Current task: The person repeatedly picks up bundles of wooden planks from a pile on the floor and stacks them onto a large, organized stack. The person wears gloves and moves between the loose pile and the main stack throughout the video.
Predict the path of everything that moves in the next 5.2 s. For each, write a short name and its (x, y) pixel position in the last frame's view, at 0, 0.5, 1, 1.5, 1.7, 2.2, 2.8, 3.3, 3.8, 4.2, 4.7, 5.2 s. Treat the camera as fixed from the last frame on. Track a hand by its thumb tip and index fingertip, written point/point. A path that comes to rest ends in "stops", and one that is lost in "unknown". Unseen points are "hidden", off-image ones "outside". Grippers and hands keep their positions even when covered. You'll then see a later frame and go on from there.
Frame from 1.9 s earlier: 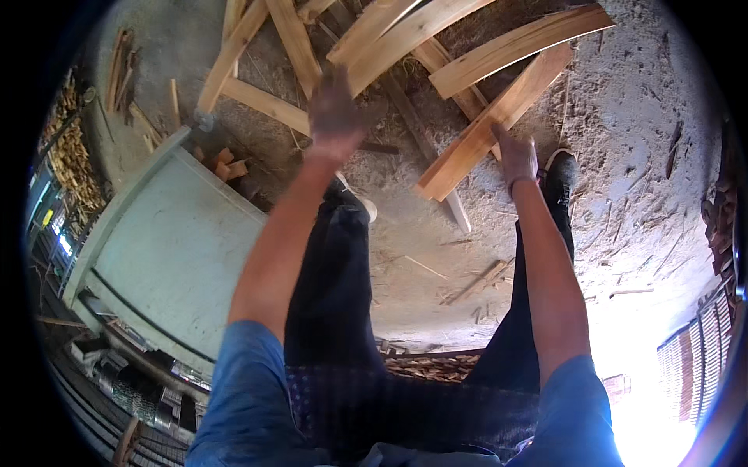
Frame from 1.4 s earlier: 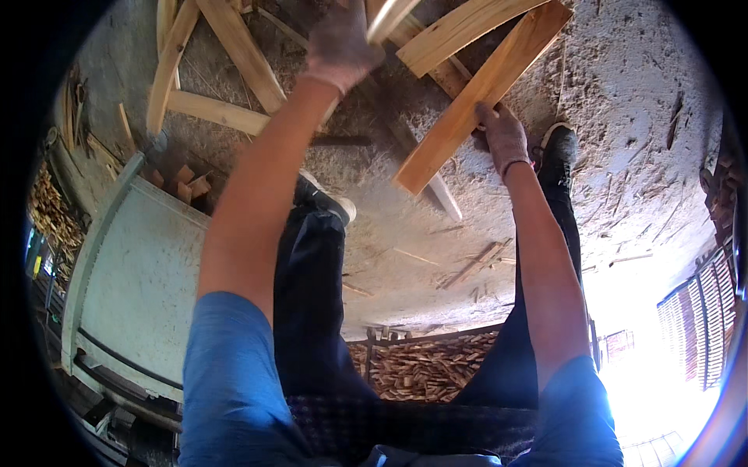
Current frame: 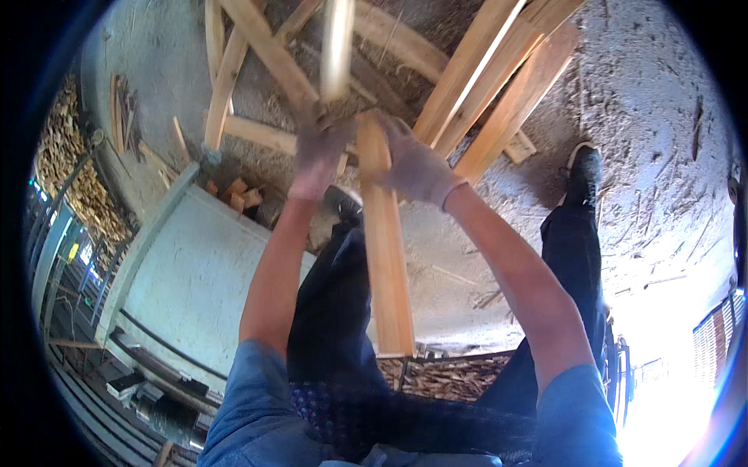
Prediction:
wide light-brown plank: (386, 233) (441, 118) (441, 118) (441, 118) (441, 118) hidden hidden hidden hidden hidden hidden hidden
wide tan plank: (337, 47) (366, 60) (352, 76) (445, 82) (419, 104) (419, 104) (419, 104) (419, 104) (419, 104) hidden hidden hidden
light wooden plank: hidden (385, 168) (386, 163) (517, 143) (523, 111) (523, 111) (523, 111) (523, 111) (523, 111) hidden hidden hidden
tan wooden plank: (226, 82) (226, 82) (226, 82) (226, 82) (226, 82) (233, 57) (242, 72) (254, 137) (359, 12) (462, 18) (447, 95) (447, 95)
long tan wooden plank: (271, 53) (271, 53) (271, 53) (271, 53) (271, 53) (271, 53) (271, 53) (295, 91) (462, 42) (564, 53) (528, 99) (528, 99)
pale flat plank: (267, 135) (267, 135) (267, 135) (267, 135) (267, 135) (267, 135) (267, 135) (315, 169) (397, 172) stops
left hand: (361, 116)/(330, 93) (373, 65)/(326, 54) (382, 91)/(354, 80) (414, 191)/(387, 153) (340, 133)/(305, 113) (244, 69)/(215, 56) (254, 69)/(236, 64) (270, 95)/(257, 83) (342, 128)/(298, 107) (488, 118)/(473, 56) (343, 104)/(314, 83) (427, 70)/(381, 63)
right hand: (383, 163)/(394, 121) (394, 226)/(420, 214) (401, 220)/(410, 215) (477, 191)/(500, 177) (497, 133)/(541, 108) (434, 35)/(493, 7) (438, 36)/(496, 8) (295, 109)/(331, 70) (350, 137)/(382, 110) (478, 118)/(496, 107) (527, 106)/(563, 112) (536, 104)/(533, 103)

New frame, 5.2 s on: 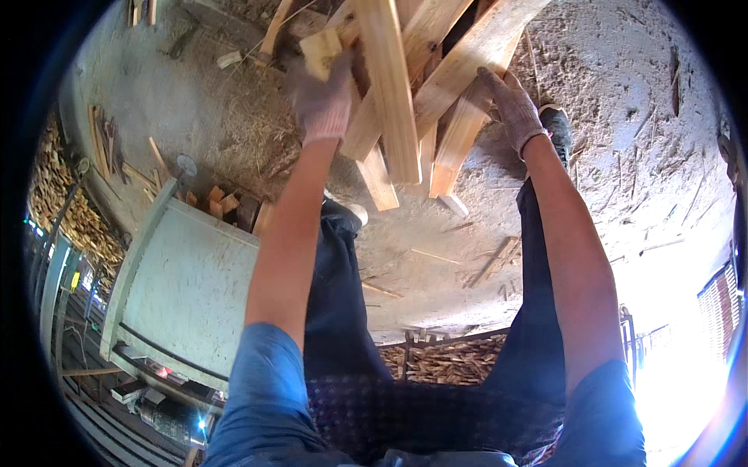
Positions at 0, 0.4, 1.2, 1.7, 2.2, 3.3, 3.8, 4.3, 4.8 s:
bundle of wooden planks: (421, 99) (408, 101) (418, 81) (432, 97) (427, 134) hidden hidden hidden hidden
left hand: (353, 59)/(315, 60) (358, 66)/(342, 54) (424, 54)/(383, 31) (422, 55)/(395, 50) (390, 84)/(400, 80) unknown
right hand: (477, 70)/(481, 70) (483, 55)/(482, 60) (440, 72)/(450, 79) (478, 62)/(456, 63) (470, 84)/(441, 81) unknown

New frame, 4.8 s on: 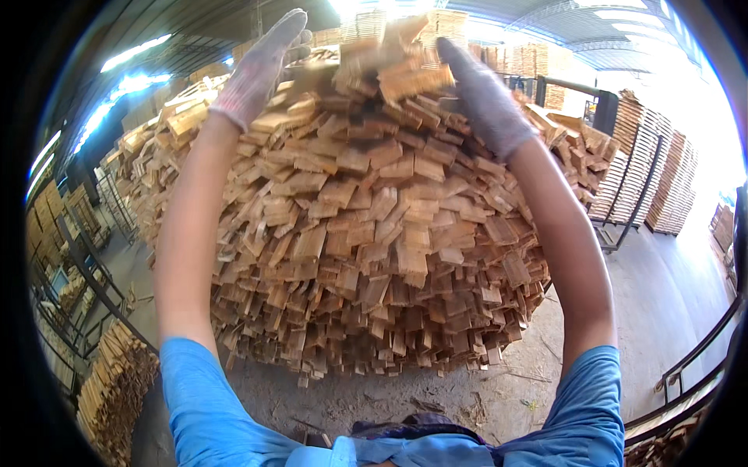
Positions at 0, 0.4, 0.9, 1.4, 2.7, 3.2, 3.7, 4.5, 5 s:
bundle of wooden planks: (380, 64) (391, 52) hidden hidden hidden hidden hidden hidden hidden
narrow wooden plank: (334, 463) (334, 463) (334, 463) (334, 463) (342, 463) outside outside hidden hidden
wide yellowish plank: hidden hidden hidden outside hidden outside (286, 454) outside outside
thin wooden slat: (294, 466) (294, 466) (294, 466) (294, 466) (294, 466) (294, 466) (294, 466) (301, 456) (306, 448)
left hand: (299, 13)/(303, 21) (381, 65)/(372, 30) unknown
right hand: (435, 48)/(429, 42) (380, 58)/(405, 20) unknown

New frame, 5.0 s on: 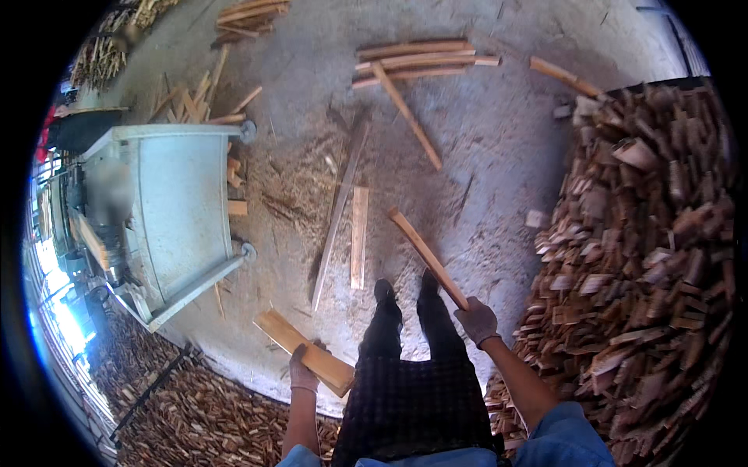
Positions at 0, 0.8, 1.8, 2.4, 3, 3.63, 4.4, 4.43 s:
narrow wooden plank: hidden (262, 202) (329, 164) stops
wide yellowish plank: (304, 350) (266, 244) (318, 145) hidden hidden hidden hidden hidden
thin wooden slat: (429, 259) (383, 87) hidden hidden hidden hidden hidden hidden
left hand: (301, 341)/(317, 339) (316, 237)/(334, 233) (314, 161)/(331, 155) outside outside outside (299, 17)/(297, 35) (297, 26)/(294, 42)
right hand: (455, 305)/(467, 301) (552, 258)/(552, 246) (570, 94)/(573, 98) outside unknown

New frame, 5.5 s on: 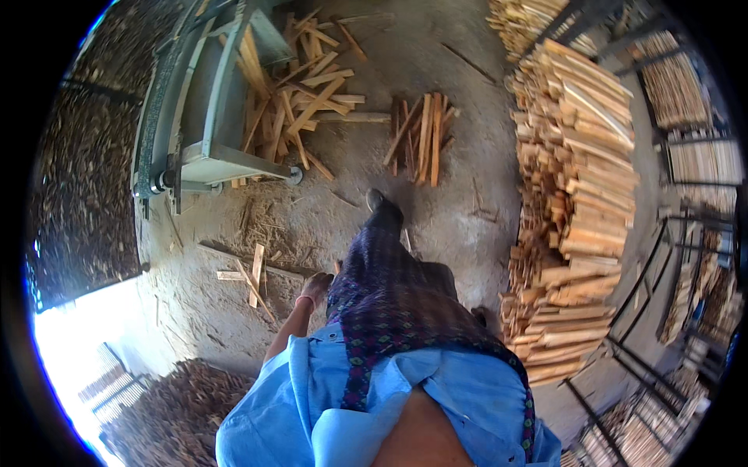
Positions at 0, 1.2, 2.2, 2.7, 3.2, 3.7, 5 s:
left hand: (332, 281)/(334, 278) (399, 228)/(401, 230) (408, 133)/(409, 133) (377, 76)/(375, 83) (418, 68)/(413, 77) (444, 29)/(434, 49) (428, 27)/(423, 46)
right hand: (471, 311)/(473, 312) (538, 133)/(538, 134) (536, 127)/(537, 129) (484, 28)/(489, 31) (417, 4)/(416, 7) (378, 47)/(368, 47) outside

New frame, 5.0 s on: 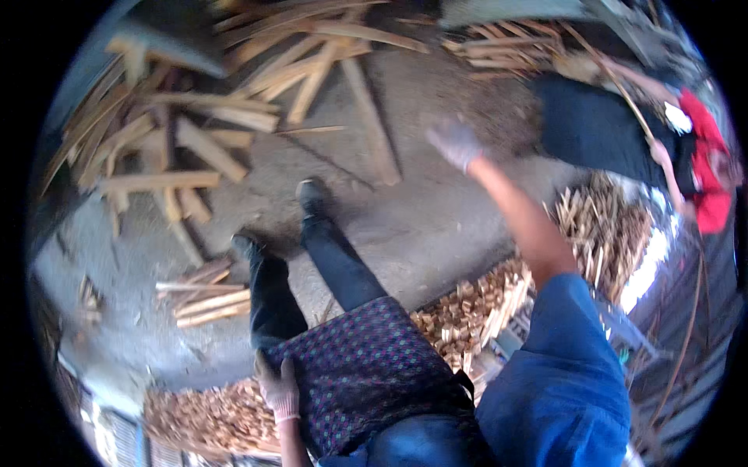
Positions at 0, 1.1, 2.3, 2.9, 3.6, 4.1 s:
dark bark-edged slat: hidden hidden (102, 124) (183, 296) (227, 330) (227, 330)
thin pale slat: hidden (191, 90) (139, 140) (86, 215) (149, 221) (182, 295)
left hand: (290, 359)/(261, 347) (279, 362)/(261, 352) (222, 315)/(199, 310) (182, 307)/(181, 308) (155, 231)/(164, 219) (204, 241)/(189, 245)
right hand: (432, 133)/(434, 126) (217, 133)/(239, 108) (111, 157)/(123, 125) (144, 293)/(129, 263) (186, 216)/(186, 203) (204, 108)/(231, 80)

